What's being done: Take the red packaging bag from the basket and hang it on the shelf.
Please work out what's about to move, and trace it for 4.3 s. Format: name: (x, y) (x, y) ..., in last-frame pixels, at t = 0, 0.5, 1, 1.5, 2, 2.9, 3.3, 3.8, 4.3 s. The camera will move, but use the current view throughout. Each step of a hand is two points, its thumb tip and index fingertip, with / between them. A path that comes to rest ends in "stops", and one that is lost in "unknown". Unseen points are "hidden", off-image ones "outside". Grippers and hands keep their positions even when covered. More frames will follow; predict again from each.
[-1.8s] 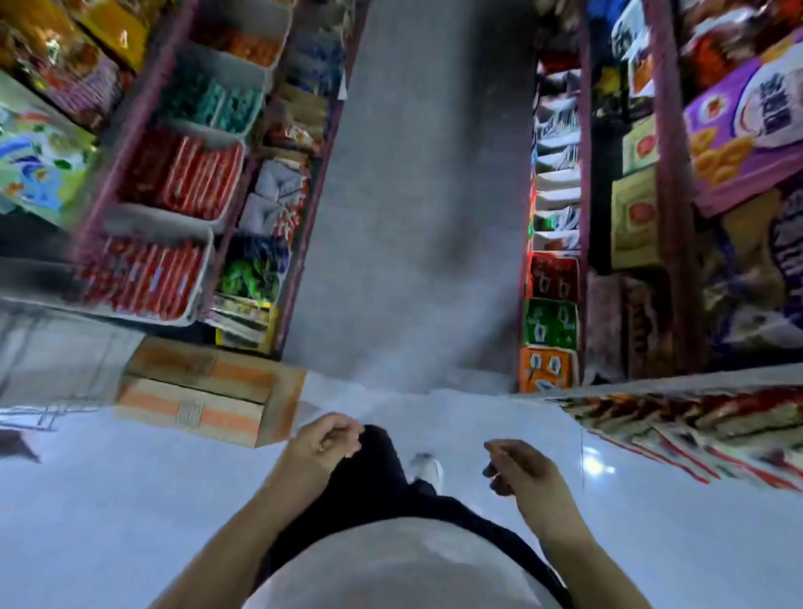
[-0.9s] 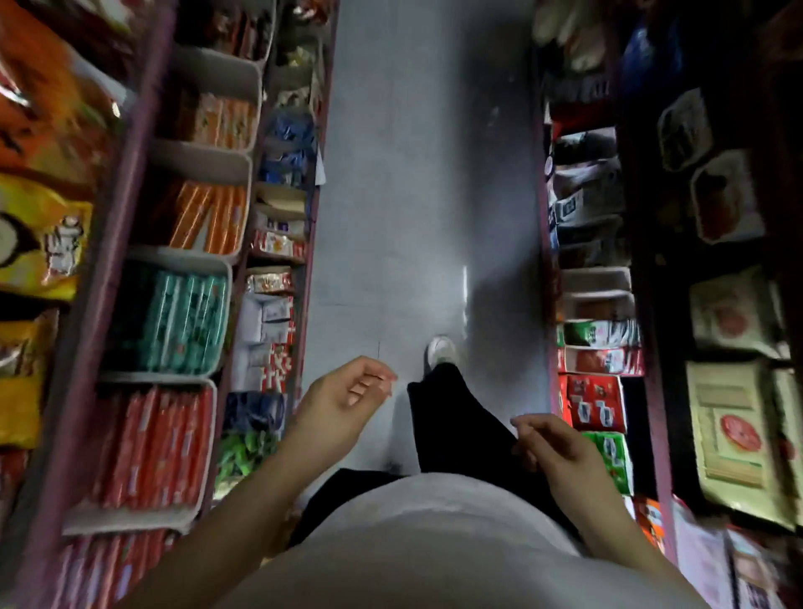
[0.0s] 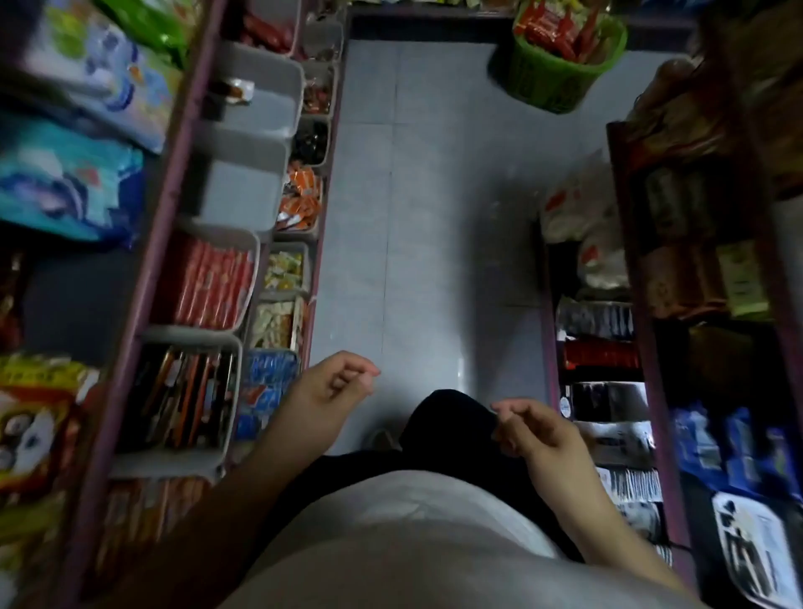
red crown-topped snack bag: hidden hidden (527, 26) (527, 26) (527, 26) (527, 23) outside outside outside
red crown-topped snack bag: (542, 25) (542, 25) (542, 25) (542, 25) (542, 25) (544, 39) outside outside outside
left hand: (366, 378)/(379, 379) (420, 97)/(430, 80) outside outside outside (535, 13)/(535, 9) outside outside outside
right hand: (498, 412)/(488, 415) (518, 85)/(510, 80) outside outside outside (556, 17)/(566, 16) outside outside outside

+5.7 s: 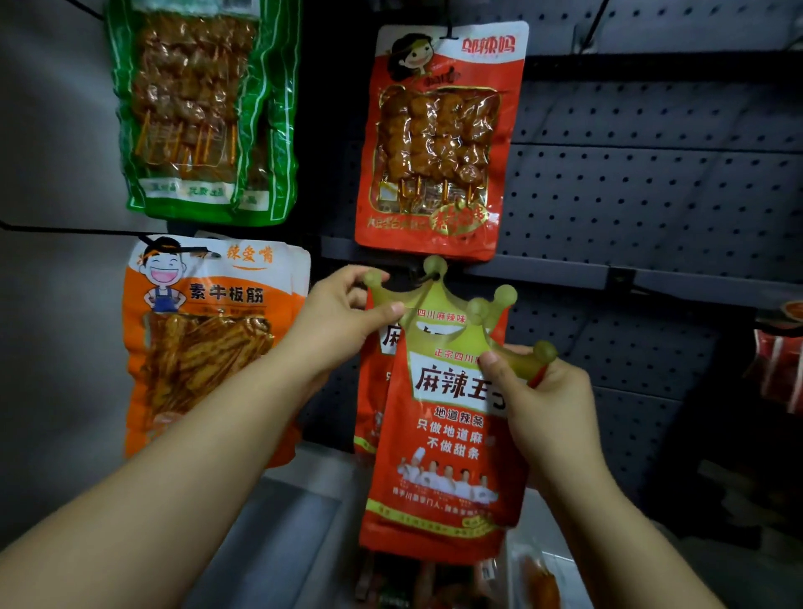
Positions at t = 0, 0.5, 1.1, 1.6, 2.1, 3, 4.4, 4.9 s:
red crown-topped snack bag: (391, 364) (409, 350) hidden hidden hidden hidden hidden hidden
red crown-topped snack bag: (452, 439) (479, 405) (393, 447) (398, 427) (429, 380) (430, 340) hidden hidden
left hand: (402, 305)/(393, 279) (396, 290)/(374, 255) (398, 259)/(411, 256) (414, 249)/(419, 257) (428, 303)/(392, 246) (429, 299)/(410, 296) outside unknown
right hand: (484, 350)/(483, 355) (494, 340)/(505, 356) (448, 324)/(445, 342) (456, 310)/(443, 326) (476, 343)/(483, 352) (473, 317)/(491, 318) outside unknown

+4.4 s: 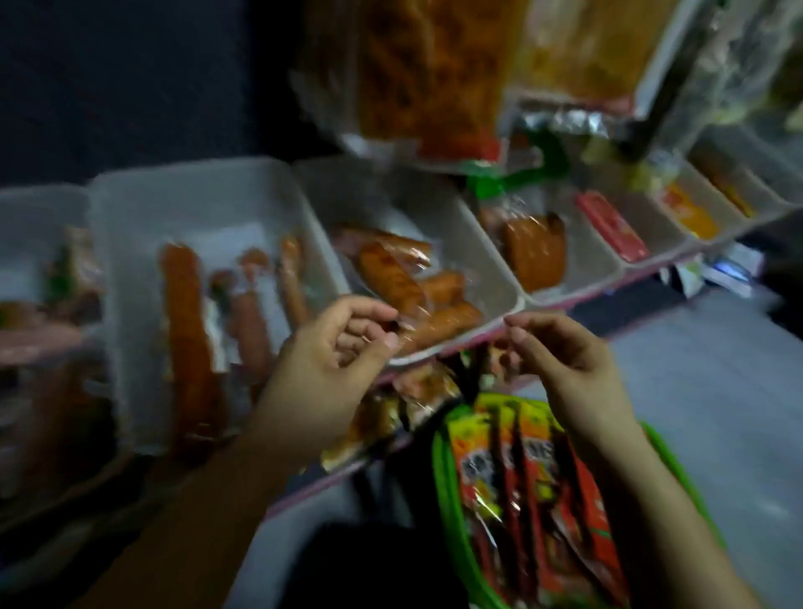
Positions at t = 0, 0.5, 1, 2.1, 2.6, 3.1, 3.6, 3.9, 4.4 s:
red crown-topped snack bag with green stripe: hidden (585, 491) (535, 477) (505, 465) (456, 401) hidden hidden hidden hidden
red crown-topped snack bag with green stripe: hidden hidden hidden (555, 498) (544, 425) (128, 298) outside outside outside
left hand: (395, 341)/(402, 326) (532, 479)/(546, 477) (513, 453)/(510, 437) (480, 422)/(469, 416) (393, 368)/(377, 345) unknown
right hand: (505, 335)/(501, 332) (572, 509)/(598, 486) (605, 484)/(607, 469) (540, 482)/(591, 450) (565, 399)/(537, 377) (83, 136)/(85, 136) outside unknown

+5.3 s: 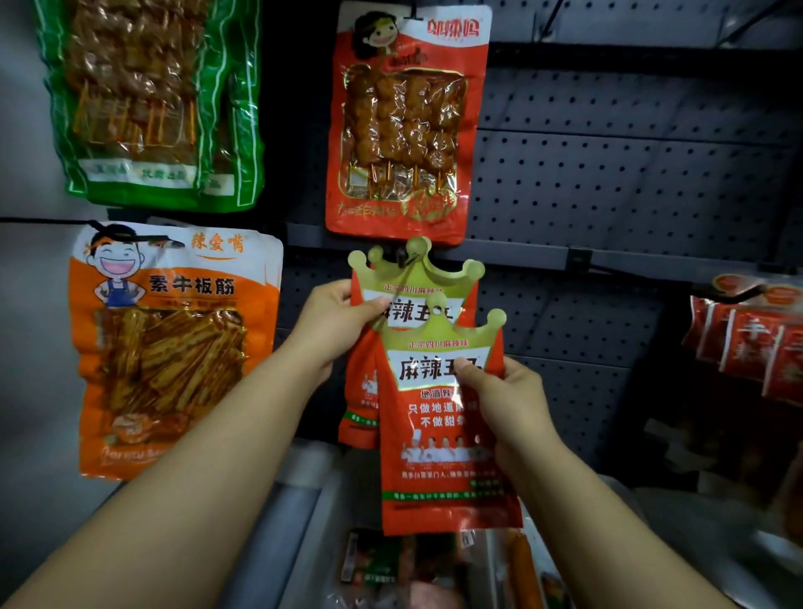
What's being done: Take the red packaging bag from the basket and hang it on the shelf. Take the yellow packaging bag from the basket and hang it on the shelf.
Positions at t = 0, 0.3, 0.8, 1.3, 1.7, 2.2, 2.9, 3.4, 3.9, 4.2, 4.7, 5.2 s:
red crown-topped snack bag with green stripe: (401, 320) (407, 307) (429, 292) (429, 292) (429, 292) (429, 292) hidden hidden hidden hidden hidden hidden
red crown-topped snack bag with green stripe: (442, 424) (440, 394) (432, 406) (418, 424) (414, 417) (408, 396) (405, 339) (411, 331) (428, 284) stops
left hand: (389, 296)/(392, 290) (399, 287)/(397, 287) (417, 296)/(400, 281) (403, 284)/(398, 276) (392, 236)/(409, 244) (382, 269)/(367, 240) (376, 328)/(365, 319) (382, 338)/(366, 333) (506, 493)/(513, 483) outside outside outside
right hand: (454, 360)/(449, 365) (456, 338)/(455, 346) (450, 351)/(451, 349) (444, 355)/(431, 340) (451, 319)/(431, 324) (441, 329)/(429, 331) (445, 338)/(454, 354) (438, 352)/(448, 363) (602, 547)/(605, 543) outside unknown

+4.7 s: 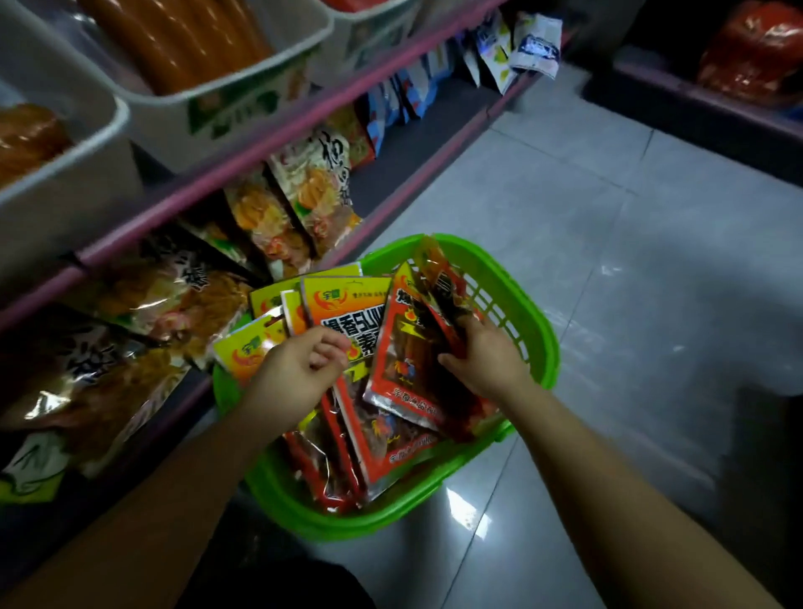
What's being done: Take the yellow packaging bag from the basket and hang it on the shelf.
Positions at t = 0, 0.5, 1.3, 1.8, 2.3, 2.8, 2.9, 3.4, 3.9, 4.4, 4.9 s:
red crown-topped snack bag: hidden (372, 334) (202, 416) (184, 429) outside hidden hidden hidden hidden hidden hidden
yellow-topped snack bag: (452, 308) (443, 325) (343, 369) (348, 361) (281, 227) hidden hidden hidden hidden hidden hidden
left hand: (344, 361)/(353, 354) (381, 329)/(386, 343) (161, 395)/(161, 382) (144, 409)/(143, 396) outside unknown
right hand: (443, 355)/(460, 323) (384, 372)/(383, 346) (315, 370)/(341, 397) (316, 330)/(353, 288) (313, 157)/(288, 165) unknown

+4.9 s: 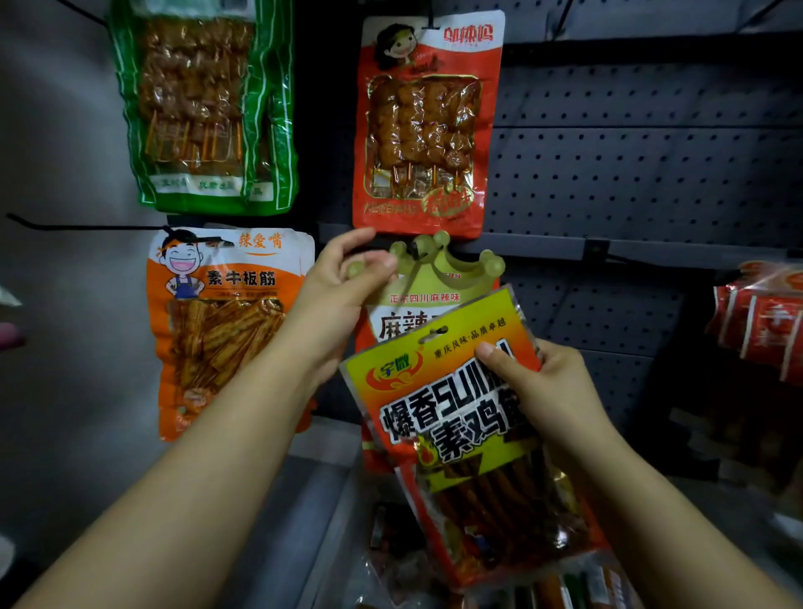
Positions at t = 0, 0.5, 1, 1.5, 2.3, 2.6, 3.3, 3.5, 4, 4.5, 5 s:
red crown-topped snack bag: (414, 320) (425, 299) (433, 290) (438, 320) (438, 320) (438, 320) (438, 320) (438, 320) (438, 320) (438, 320) hidden
yellow-topped snack bag: (470, 437) (465, 406) (466, 384) (503, 397) (707, 444) (690, 437) (612, 389) (599, 363) (578, 343) (570, 359) (570, 359)
left hand: (391, 256)/(384, 230) (395, 292)/(399, 292) (406, 282)/(403, 283) (455, 300)/(446, 288) (715, 254)/(739, 245) (712, 254)/(712, 237) (567, 313)/(553, 319) (557, 301)/(548, 309) (541, 287)/(537, 288) (540, 366)/(523, 331) outside
right hand: (479, 345)/(477, 363) (470, 321)/(473, 340) (473, 306)/(476, 327) (523, 320)/(521, 327) outside outside/(797, 317) (693, 358)/(682, 382) (666, 351)/(661, 363) (635, 329)/(634, 342) (633, 423)/(656, 419) outside

